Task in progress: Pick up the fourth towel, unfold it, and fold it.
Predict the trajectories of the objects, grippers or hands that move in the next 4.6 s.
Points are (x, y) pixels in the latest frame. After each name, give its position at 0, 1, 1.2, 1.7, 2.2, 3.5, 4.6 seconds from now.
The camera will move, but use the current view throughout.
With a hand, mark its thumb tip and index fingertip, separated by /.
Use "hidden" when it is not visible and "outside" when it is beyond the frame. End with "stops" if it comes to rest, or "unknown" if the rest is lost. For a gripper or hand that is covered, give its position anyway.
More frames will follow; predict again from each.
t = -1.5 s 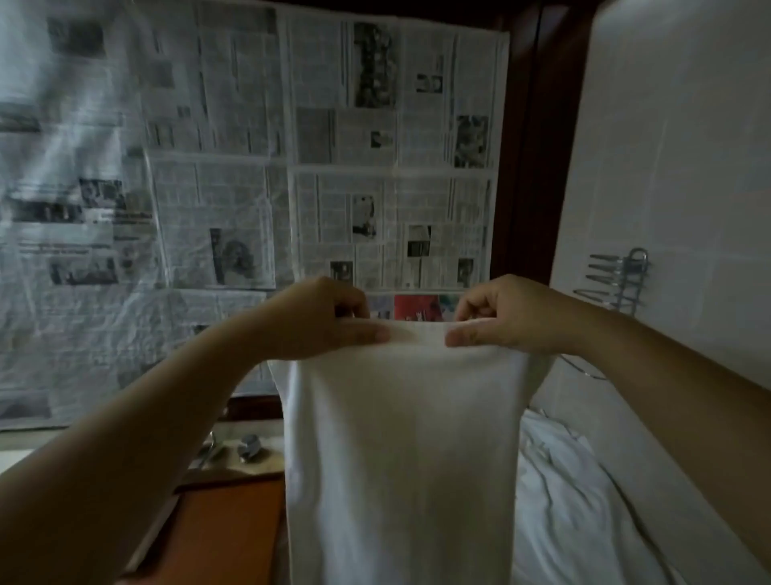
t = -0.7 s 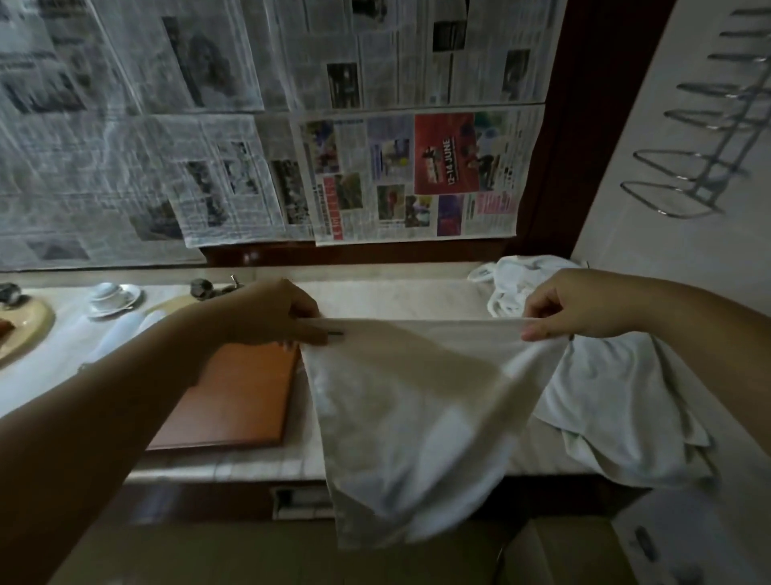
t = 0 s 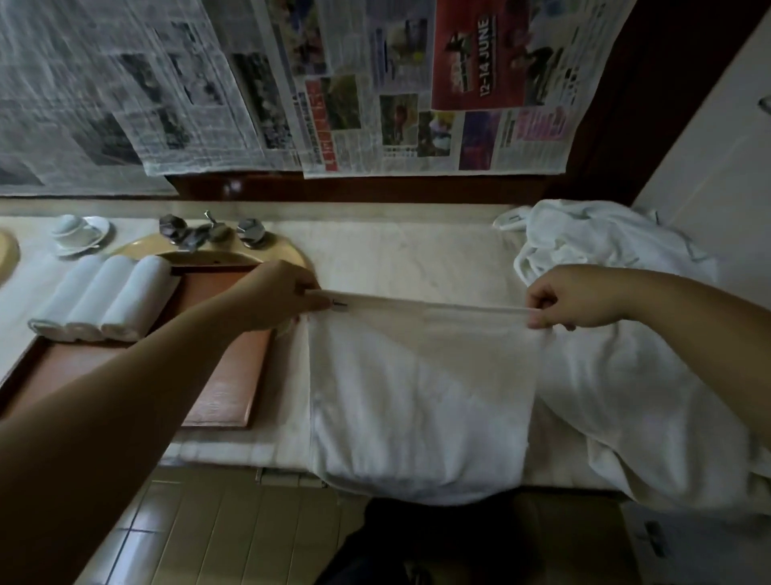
white hand towel: (422, 404) (406, 335) (405, 332) (402, 333) (376, 328) (361, 346) (357, 345)
left hand: (328, 305)/(312, 307) (350, 227)/(335, 230) (368, 230)/(344, 233) (492, 329)/(462, 335) (408, 320)/(413, 331) (324, 379)/(324, 400) (303, 407)/(294, 423)
right hand: (526, 325)/(537, 329) (463, 236)/(483, 246) (461, 234)/(472, 249) (465, 241)/(470, 249) (436, 225)/(439, 232) (351, 283)/(363, 261) (357, 247)/(352, 238)

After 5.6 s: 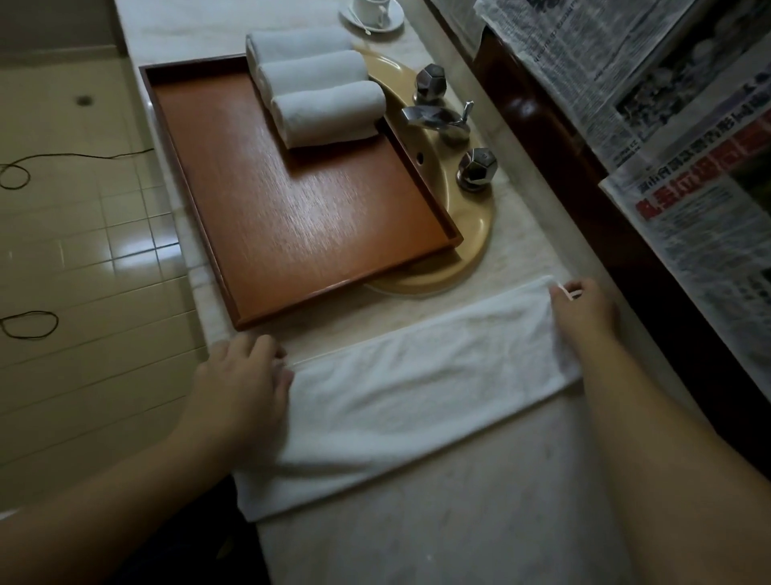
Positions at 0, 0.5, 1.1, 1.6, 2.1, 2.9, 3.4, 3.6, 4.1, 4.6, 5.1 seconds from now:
white hand towel: (416, 392) (412, 383) (415, 389) (399, 397) (416, 391) (423, 384) (423, 388) (431, 379) (420, 387) (435, 396) (421, 406)
left hand: (286, 367)/(278, 360) (362, 442)/(348, 365) (362, 456)/(349, 367) (328, 476)/(327, 399) (368, 489)/(364, 396) (366, 463)/(343, 384) (367, 469)/(341, 382) (368, 478)/(344, 391) (323, 447)/(324, 377) (305, 406)/(291, 395) (296, 436)/(288, 414)
right hand: (551, 287)/(562, 298) (381, 390)/(392, 338) (524, 310)/(548, 287) (406, 354)/(461, 322) (478, 322)/(526, 296) (495, 309)/(543, 289) (481, 348)/(490, 307) (504, 330)/(522, 294) (451, 369)/(483, 339) (258, 545)/(286, 525) (251, 549)/(276, 549)

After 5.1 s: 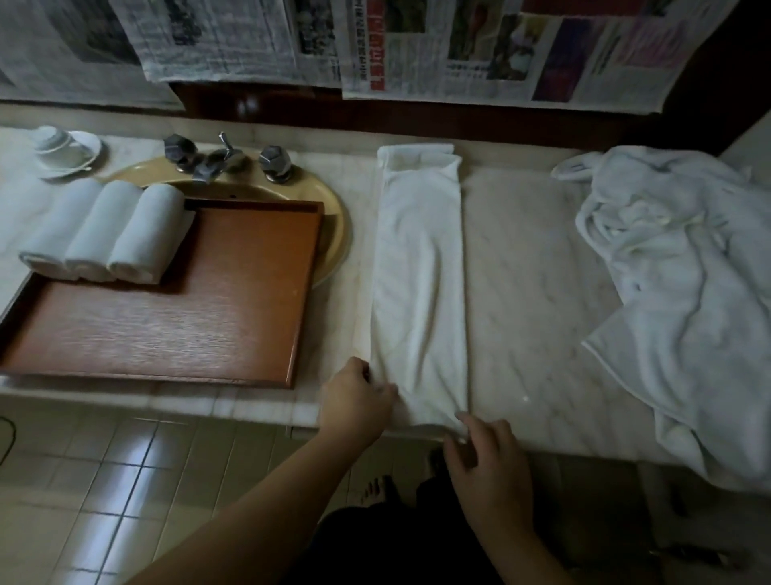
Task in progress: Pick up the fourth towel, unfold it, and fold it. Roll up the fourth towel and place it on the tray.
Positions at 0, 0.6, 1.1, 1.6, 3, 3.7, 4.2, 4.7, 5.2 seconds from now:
left hand: (393, 379)/(375, 378) (375, 365)/(366, 372) (374, 388)/(360, 377) (431, 388)/(385, 349) (468, 390)/(393, 342) (443, 366)/(394, 330) (385, 440)/(392, 421) (388, 399)/(390, 387) (382, 420)/(391, 398)
right hand: (448, 446)/(457, 427) (457, 462)/(456, 424) (432, 348)/(440, 312) (450, 349)/(461, 319) (377, 270)/(392, 237) (442, 327)/(459, 286) (472, 455)/(461, 427) (471, 415)/(475, 407) (478, 430)/(467, 408)

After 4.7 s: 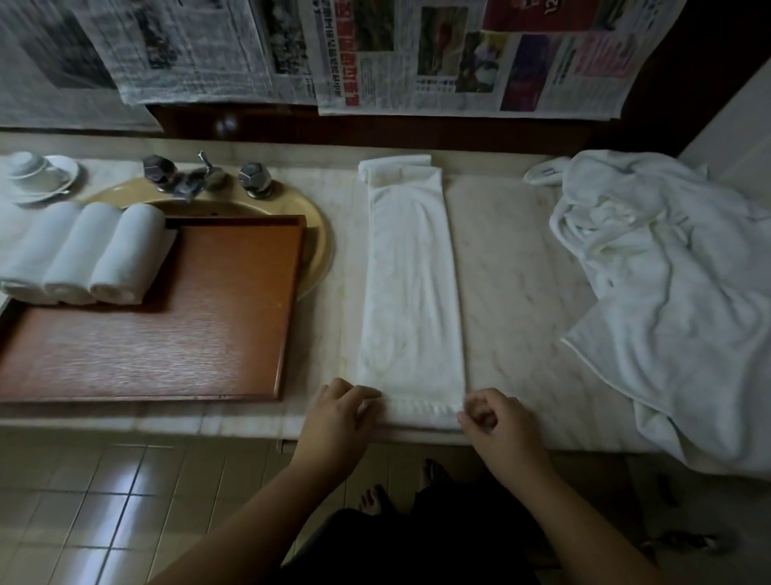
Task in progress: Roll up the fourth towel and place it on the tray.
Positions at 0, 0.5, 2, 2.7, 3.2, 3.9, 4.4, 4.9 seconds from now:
white hand towel: (411, 289) (411, 291) (410, 277) (412, 274) (412, 271) (413, 268) (409, 274) (406, 272)
left hand: (377, 404)/(378, 392) (371, 425)/(379, 403) (397, 389)/(404, 373) (395, 365)/(394, 359) (379, 366)/(388, 348) (385, 362)/(397, 354) (389, 372)/(383, 358) (383, 345)/(376, 345)
right hand: (458, 414)/(462, 406) (466, 428)/(455, 407) (440, 385)/(433, 376) (457, 371)/(449, 365) (462, 372)/(452, 357) (456, 369)/(430, 351) (442, 381)/(429, 359) (445, 362)/(444, 358)

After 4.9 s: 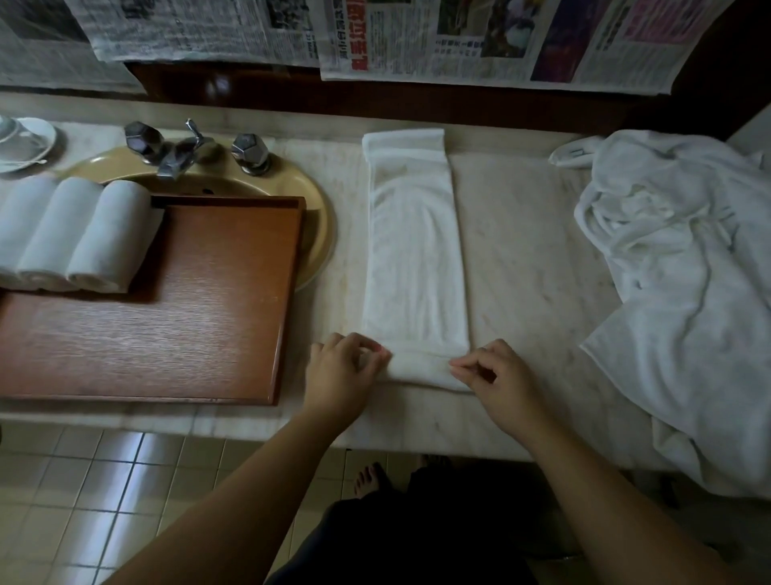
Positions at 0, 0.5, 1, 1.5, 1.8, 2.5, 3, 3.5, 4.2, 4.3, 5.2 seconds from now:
white hand towel: (414, 269) (416, 265) (417, 258) (417, 255) (418, 259) (415, 254) (416, 249) (417, 251) (418, 262) stops
left hand: (387, 349)/(379, 349) (373, 370)/(377, 348) (376, 337)/(386, 329) (379, 349)/(387, 325) (385, 332)/(383, 314) (381, 334)/(382, 317) (376, 322)/(393, 313) (384, 328)/(388, 306) (377, 341)/(378, 311) (379, 336)/(378, 310) (379, 331)/(375, 304)
right hand: (452, 369)/(452, 365) (463, 370)/(457, 348) (466, 343)/(449, 337) (461, 352)/(451, 329) (459, 345)/(450, 334) (461, 340)/(454, 322) (465, 316)/(450, 312) (455, 335)/(450, 316) (460, 356)/(457, 327) (462, 354)/(457, 327) (464, 339)/(468, 311)

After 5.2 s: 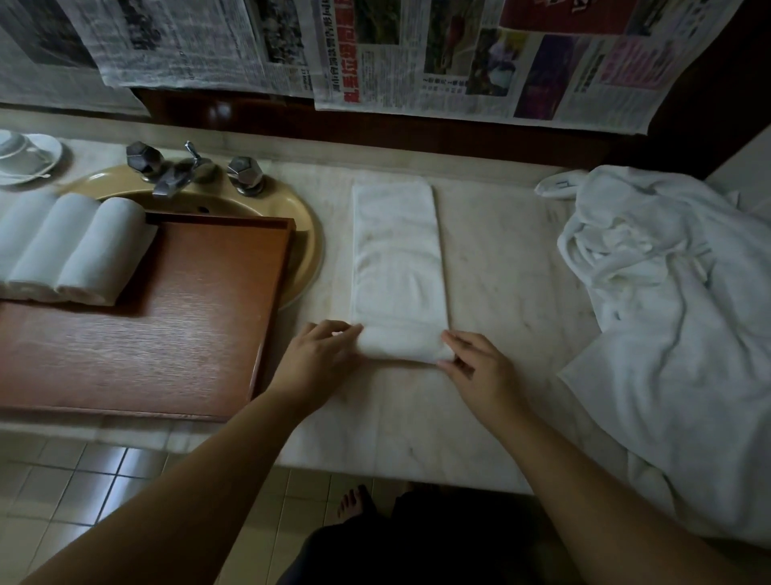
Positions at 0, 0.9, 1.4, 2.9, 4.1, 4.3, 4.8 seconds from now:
white hand towel: (399, 286) (402, 275) (405, 282) (395, 270) (399, 269) (399, 267) (400, 262)
left hand: (358, 353)/(356, 326) (368, 333)/(370, 311) (362, 329)/(360, 310) (369, 301)/(356, 290) (372, 307)/(364, 280) (377, 291)/(364, 278) (376, 283)/(368, 268)
right hand: (443, 364)/(447, 336) (440, 349)/(445, 320) (431, 330)/(426, 320) (428, 299)/(430, 289) (438, 300)/(432, 287) (439, 291)/(432, 285) (432, 295)/(430, 279)

